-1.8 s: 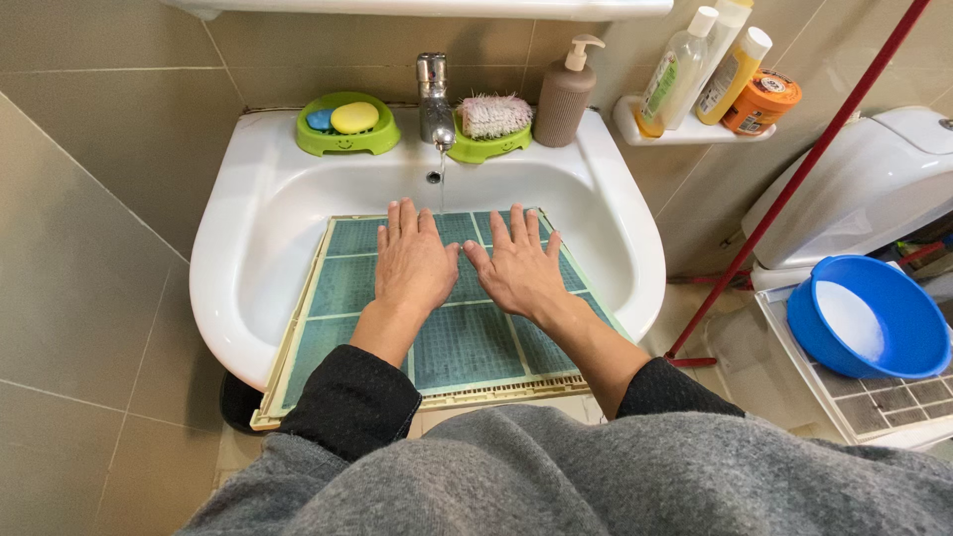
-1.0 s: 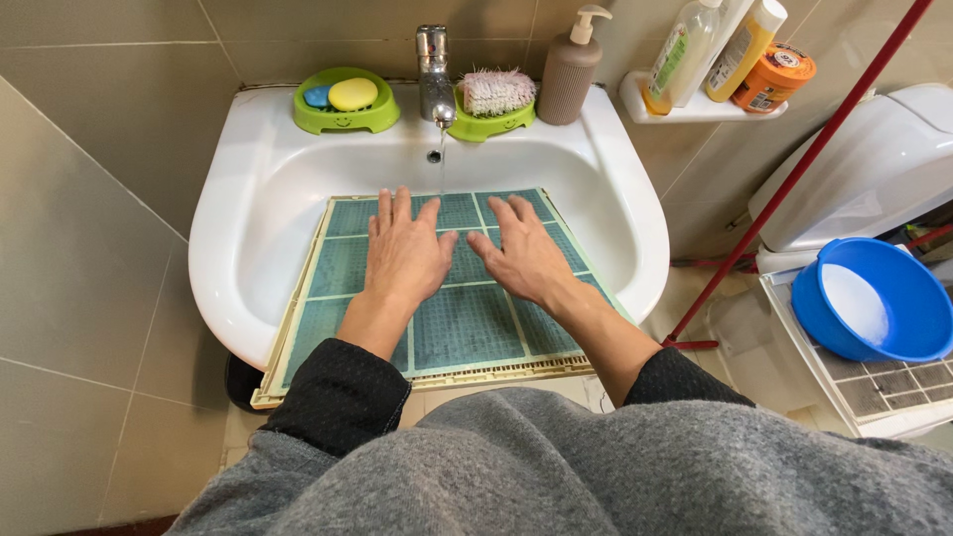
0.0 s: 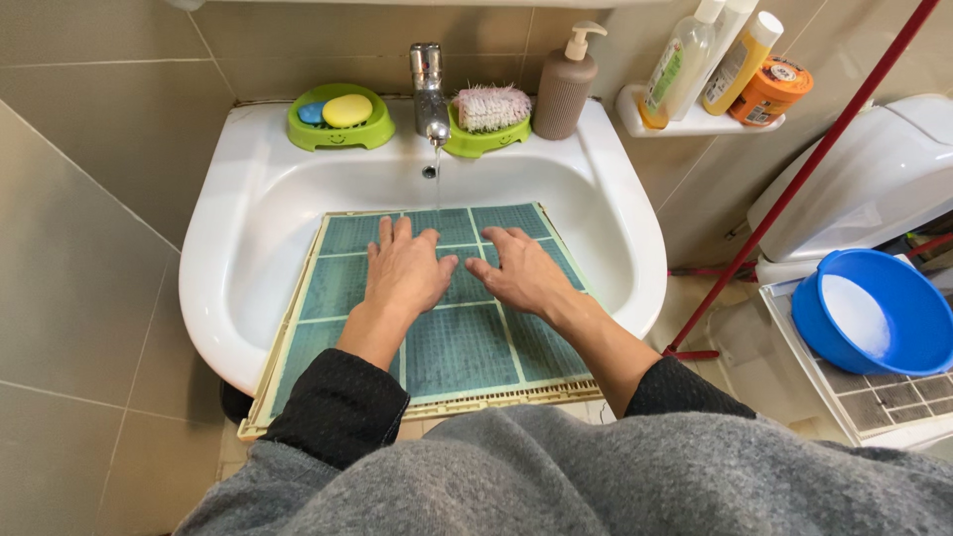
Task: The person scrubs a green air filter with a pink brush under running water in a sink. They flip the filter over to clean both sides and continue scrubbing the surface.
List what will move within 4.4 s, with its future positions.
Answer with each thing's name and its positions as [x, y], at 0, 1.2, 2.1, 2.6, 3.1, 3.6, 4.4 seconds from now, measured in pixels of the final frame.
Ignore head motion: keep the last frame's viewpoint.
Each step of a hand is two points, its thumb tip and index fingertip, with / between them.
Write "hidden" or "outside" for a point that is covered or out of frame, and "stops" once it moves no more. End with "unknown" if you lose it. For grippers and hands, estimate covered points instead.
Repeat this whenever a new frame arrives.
left hand: [452, 263]/[433, 239] [416, 161]/[419, 158] [411, 156]/[418, 148] [435, 159]/[451, 159] [382, 238]/[378, 251] [403, 148]/[405, 149] [402, 145]/[409, 140]
right hand: [469, 261]/[487, 229] [440, 161]/[437, 154] [440, 149]/[427, 144] [426, 168]/[403, 171] [440, 220]/[455, 232] [430, 150]/[423, 144] [426, 144]/[412, 137]

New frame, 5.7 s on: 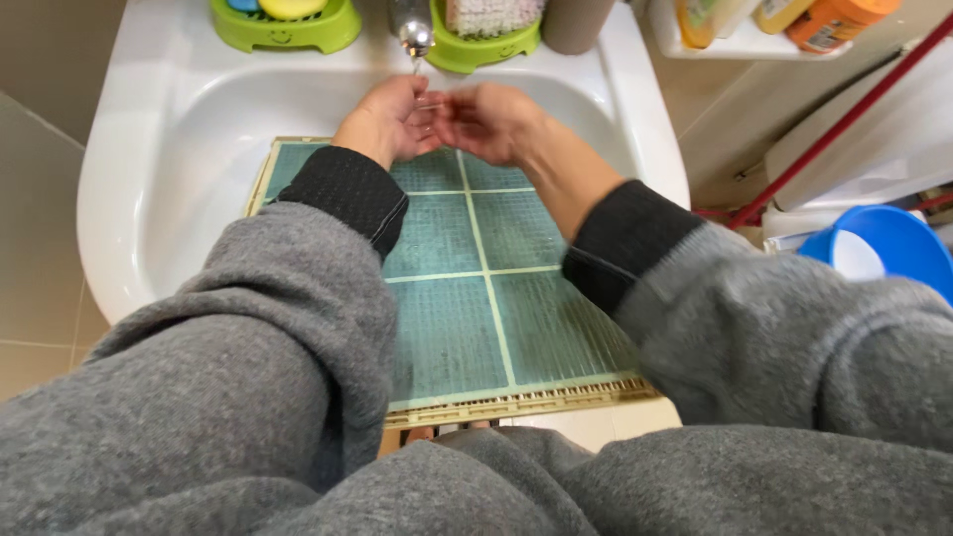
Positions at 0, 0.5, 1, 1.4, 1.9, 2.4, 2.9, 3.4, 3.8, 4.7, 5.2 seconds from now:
pink scrub brush: [491, 15] [491, 15] [491, 15] [491, 15] [491, 15] [491, 15] [491, 15] [491, 15] [491, 15] [491, 15] [466, 18]
left hand: [425, 86]/[438, 99] [394, 68]/[399, 70] [391, 69]/[393, 72] [362, 82]/[363, 82] [315, 212]/[316, 235] [358, 70]/[375, 99] [389, 53]/[396, 47] [388, 57]/[399, 56] [422, 103]/[438, 101] [424, 65]/[416, 90] [424, 47]/[416, 67]
right hand: [445, 90]/[435, 102] [429, 72]/[419, 62] [423, 69]/[421, 63] [389, 81]/[384, 76] [282, 267]/[285, 276] [401, 95]/[389, 99] [430, 59]/[421, 49] [424, 56]/[416, 47] [428, 98]/[419, 107] [497, 81]/[510, 63] [503, 28]/[510, 17]

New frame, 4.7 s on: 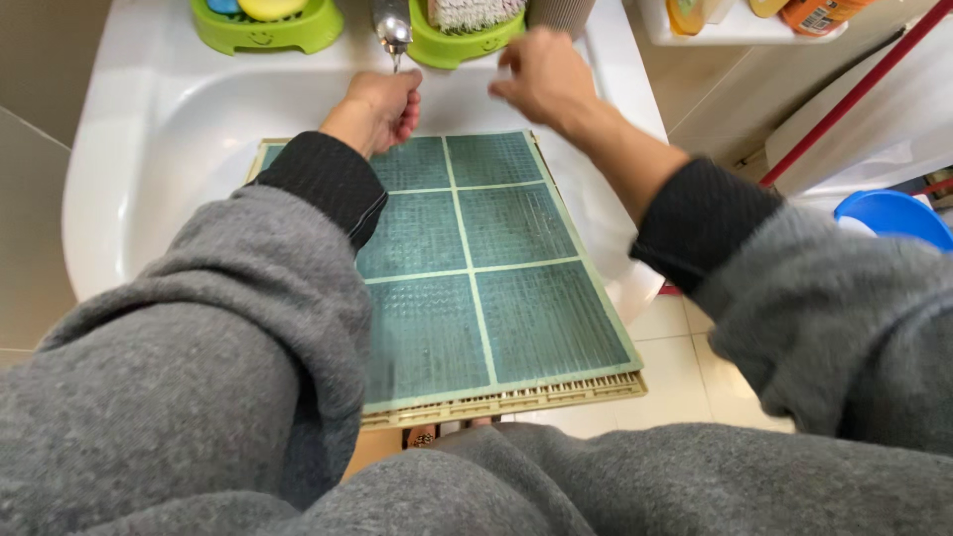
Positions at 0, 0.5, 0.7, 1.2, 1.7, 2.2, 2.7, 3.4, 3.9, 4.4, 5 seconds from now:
pink scrub brush: [475, 13] [460, 23] [459, 23] [434, 119] [310, 151] [320, 164] [423, 113] [536, 189] [485, 145] [445, 134] [427, 142]
left hand: [421, 73]/[413, 97] [421, 55]/[413, 74] [359, 74]/[361, 87] [370, 76]/[360, 94] [299, 141]/[285, 136] [338, 147]/[312, 136] [449, 94]/[425, 102] [548, 202]/[520, 175] [494, 159]/[460, 140] [462, 149]/[442, 138] [445, 152]/[412, 139]
right hand: [494, 87]/[507, 68] [500, 32]/[507, 21] [503, 28]/[507, 19] [478, 126]/[464, 103] [402, 89]/[393, 99] [424, 68]/[408, 60] [537, 120]/[554, 131] [580, 239]/[601, 247] [579, 244]/[599, 252] [577, 245]/[598, 254] [549, 223]/[570, 218]

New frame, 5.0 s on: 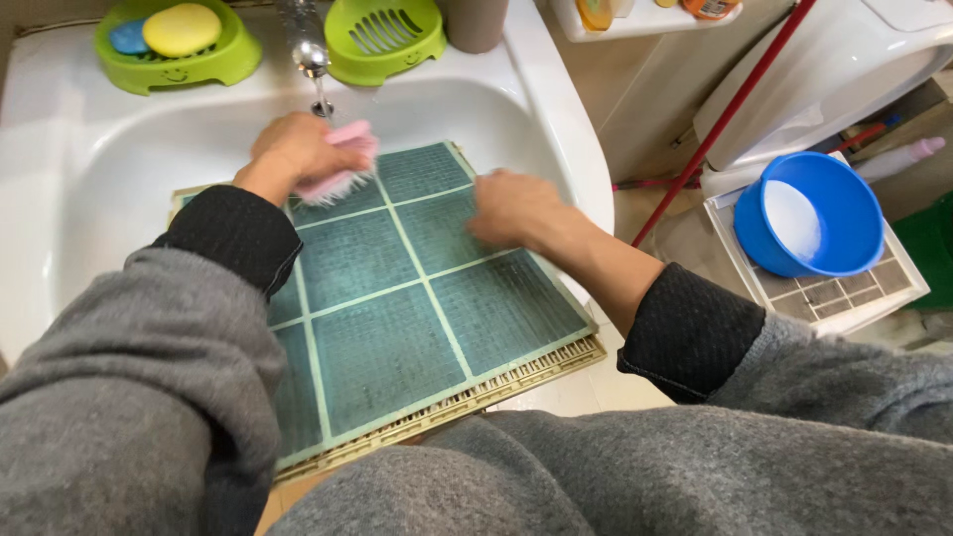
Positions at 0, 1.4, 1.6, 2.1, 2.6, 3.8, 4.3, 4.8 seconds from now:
pink scrub brush: [337, 164] [338, 176] [335, 158] [352, 163] [403, 180] [414, 127] [394, 124] [324, 164]
left hand: [364, 170]/[329, 160] [366, 191]/[333, 169] [368, 173]/[333, 153] [376, 175]/[348, 151] [421, 198]/[400, 173] [441, 141]/[409, 132] [419, 133]/[388, 117] [355, 171]/[321, 162]
right hand: [473, 228]/[494, 220] [404, 318]/[414, 255] [402, 319]/[411, 254] [400, 314]/[409, 251] [400, 315]/[409, 251] [427, 303]/[444, 234] stops

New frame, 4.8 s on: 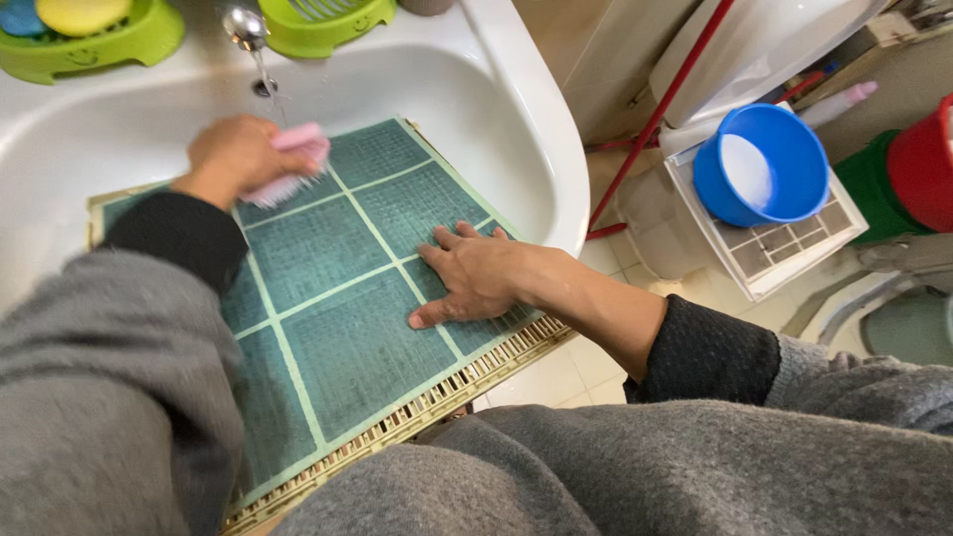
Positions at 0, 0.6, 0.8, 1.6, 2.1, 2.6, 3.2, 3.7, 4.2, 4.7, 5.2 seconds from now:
pink scrub brush: [286, 165] [308, 241] [294, 239] [267, 176] [331, 188] [290, 160] [239, 201] [232, 193] [238, 172] [192, 200] [187, 212]
left hand: [321, 172]/[282, 163] [330, 252]/[310, 228] [321, 251]/[291, 228] [301, 184]/[259, 167] [364, 202]/[331, 176] [325, 159]/[277, 129] [269, 226]/[244, 192] [261, 204]/[223, 182] [260, 176]/[239, 169] [226, 215]/[173, 196] [217, 228]/[167, 216]
right hand: [416, 325]/[429, 246] [378, 355]/[395, 260] [382, 363]/[401, 271] [379, 356]/[396, 262] [381, 363]/[398, 266] [376, 364]/[410, 287] [354, 332]/[383, 253] stops

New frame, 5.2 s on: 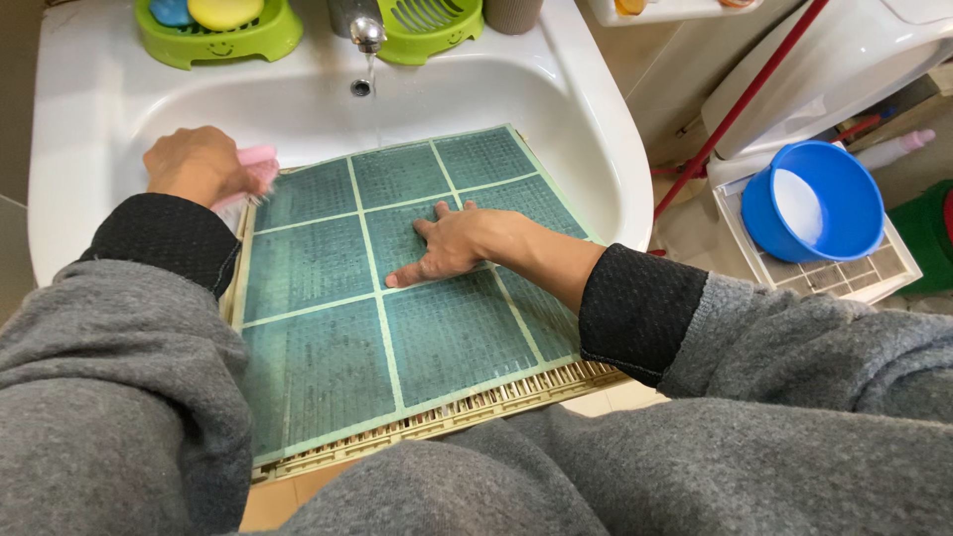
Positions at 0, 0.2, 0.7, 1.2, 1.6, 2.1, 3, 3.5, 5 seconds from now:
green mesh air filter: [417, 259] [417, 259] [417, 259] [387, 264] [383, 264] [419, 259] [594, 375] [470, 402] [407, 231]
pink scrub brush: [246, 174] [264, 140] [361, 123] [242, 176] [110, 235] [156, 217] [251, 179] [251, 179] [389, 157]
left hand: [270, 191]/[228, 177] [290, 140]/[256, 155] [378, 105]/[359, 108] [205, 182]/[198, 170] [250, 233]/[203, 233] [213, 219]/[183, 214] [281, 152]/[296, 147] [259, 143]/[279, 129] [403, 179]/[383, 149]
right hand: [388, 286]/[419, 226] [425, 239]/[444, 203] [539, 190]/[538, 189] [519, 185]/[530, 196] [514, 187]/[531, 196] [553, 145]/[549, 155] [784, 334]/[767, 330] [615, 380]/[600, 391] [427, 283]/[446, 218]

